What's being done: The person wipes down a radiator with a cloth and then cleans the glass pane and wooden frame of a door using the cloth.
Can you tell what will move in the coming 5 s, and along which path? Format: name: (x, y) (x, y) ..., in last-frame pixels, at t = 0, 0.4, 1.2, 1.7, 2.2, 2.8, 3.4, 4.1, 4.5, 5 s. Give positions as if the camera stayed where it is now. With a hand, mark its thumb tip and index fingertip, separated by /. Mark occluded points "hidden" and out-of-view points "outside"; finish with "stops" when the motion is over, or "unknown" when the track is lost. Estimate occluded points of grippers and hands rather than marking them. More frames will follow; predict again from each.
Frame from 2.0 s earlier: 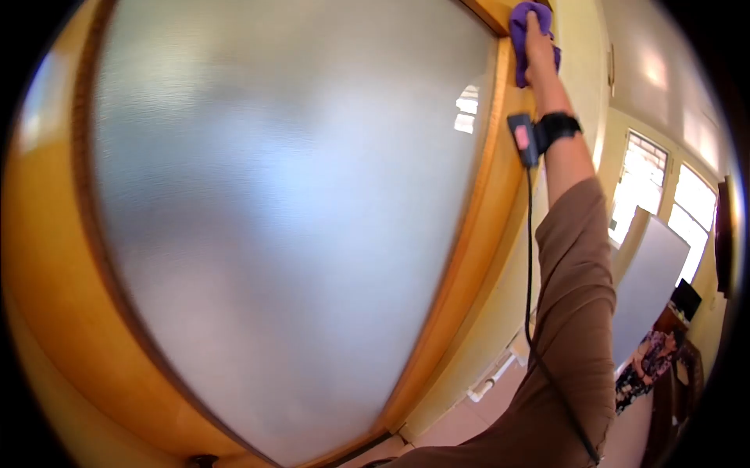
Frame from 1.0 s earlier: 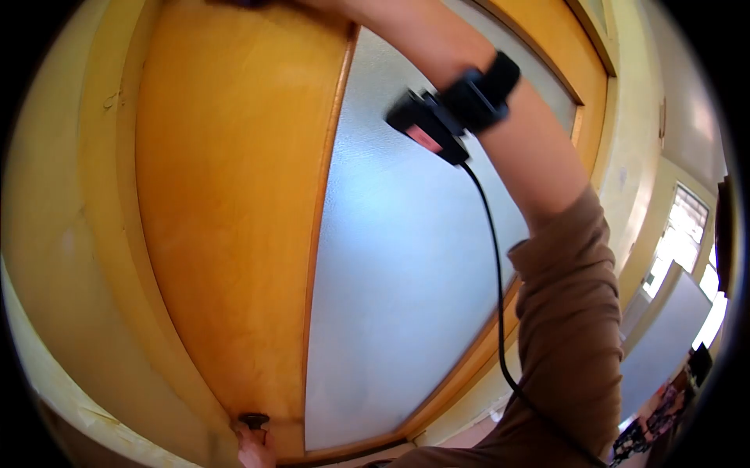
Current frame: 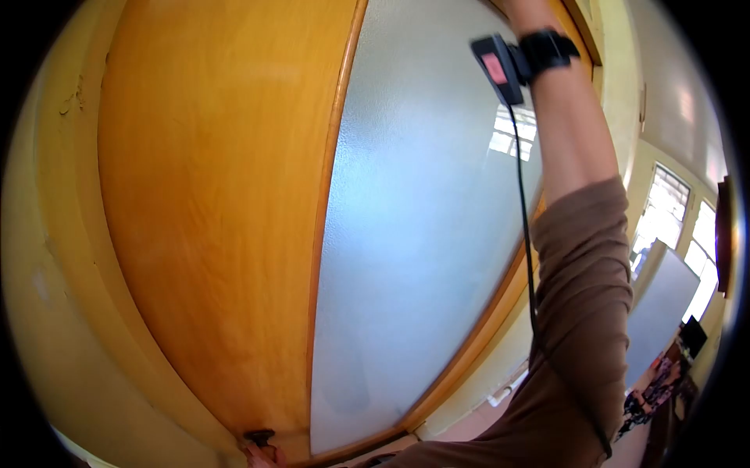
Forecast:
purple cloth: hidden (170, 4) outside (211, 27) (186, 248) (187, 123) (203, 352) hidden (63, 166) (185, 396)

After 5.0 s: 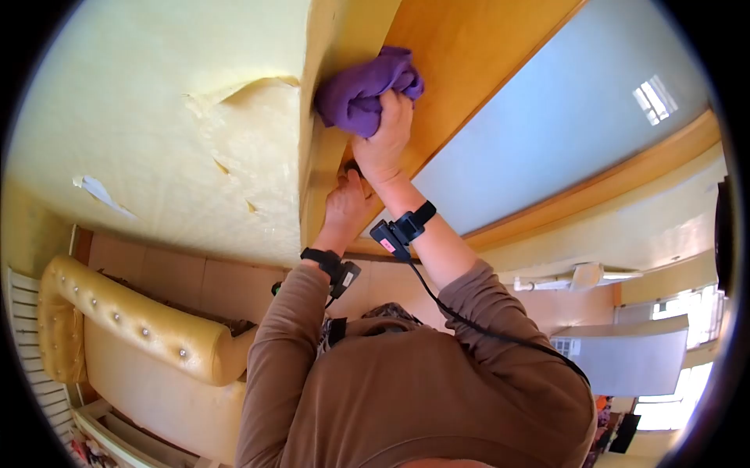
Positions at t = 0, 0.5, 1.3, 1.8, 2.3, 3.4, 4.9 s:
purple cloth: (366, 91) (379, 163) (373, 228) (565, 224) (514, 231) (492, 230) (409, 220)
left hand: (373, 194)/(354, 177) (371, 195)/(358, 176) (371, 195)/(350, 176) (367, 194)/(346, 176) (358, 192)/(335, 178) (355, 191)/(334, 172) (373, 195)/(353, 189)
right hand: (360, 111)/(381, 84) (383, 180)/(385, 161) (376, 231)/(381, 218) (574, 226)/(568, 220) (520, 227)/(511, 227) (497, 225)/(489, 223) (412, 224)/(410, 213)

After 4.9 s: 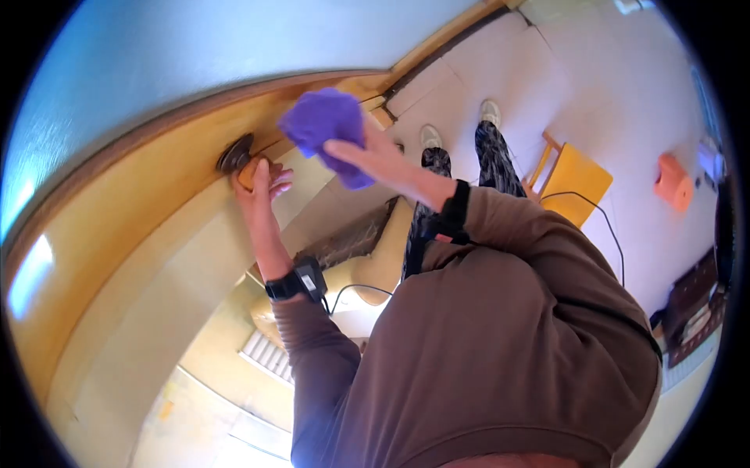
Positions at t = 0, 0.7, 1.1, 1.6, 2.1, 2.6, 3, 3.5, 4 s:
purple cloth: (328, 131) (348, 97) (310, 87) (369, 66) (385, 65) (474, 35) (455, 40) (434, 47) (410, 87)
left hand: (266, 162)/(259, 160) (263, 157)/(255, 157) (263, 156)/(263, 152) (258, 154)/(264, 156) (252, 151)/(251, 156) (247, 152)/(252, 157) unknown
right hand: (328, 147)/(329, 106) (349, 86)/(347, 89) (301, 136)/(306, 110) (360, 92)/(370, 64) (380, 80)/(385, 64) (475, 32)/(483, 34) unknown

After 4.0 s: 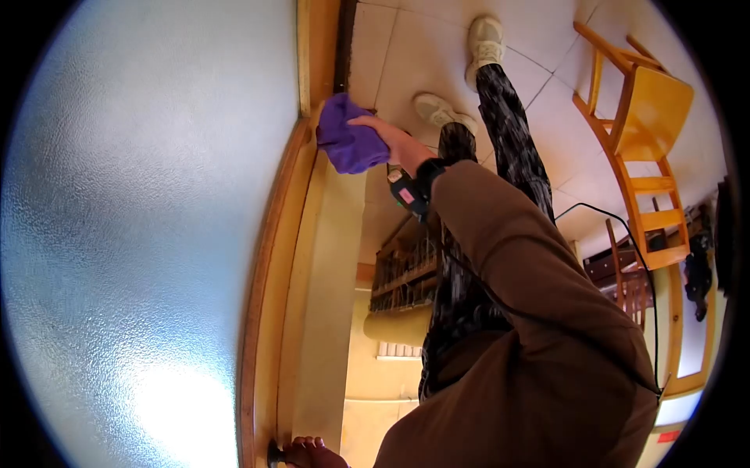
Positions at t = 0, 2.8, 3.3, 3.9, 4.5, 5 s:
purple cloth: (348, 135) hidden hidden (316, 111) outside (158, 439)

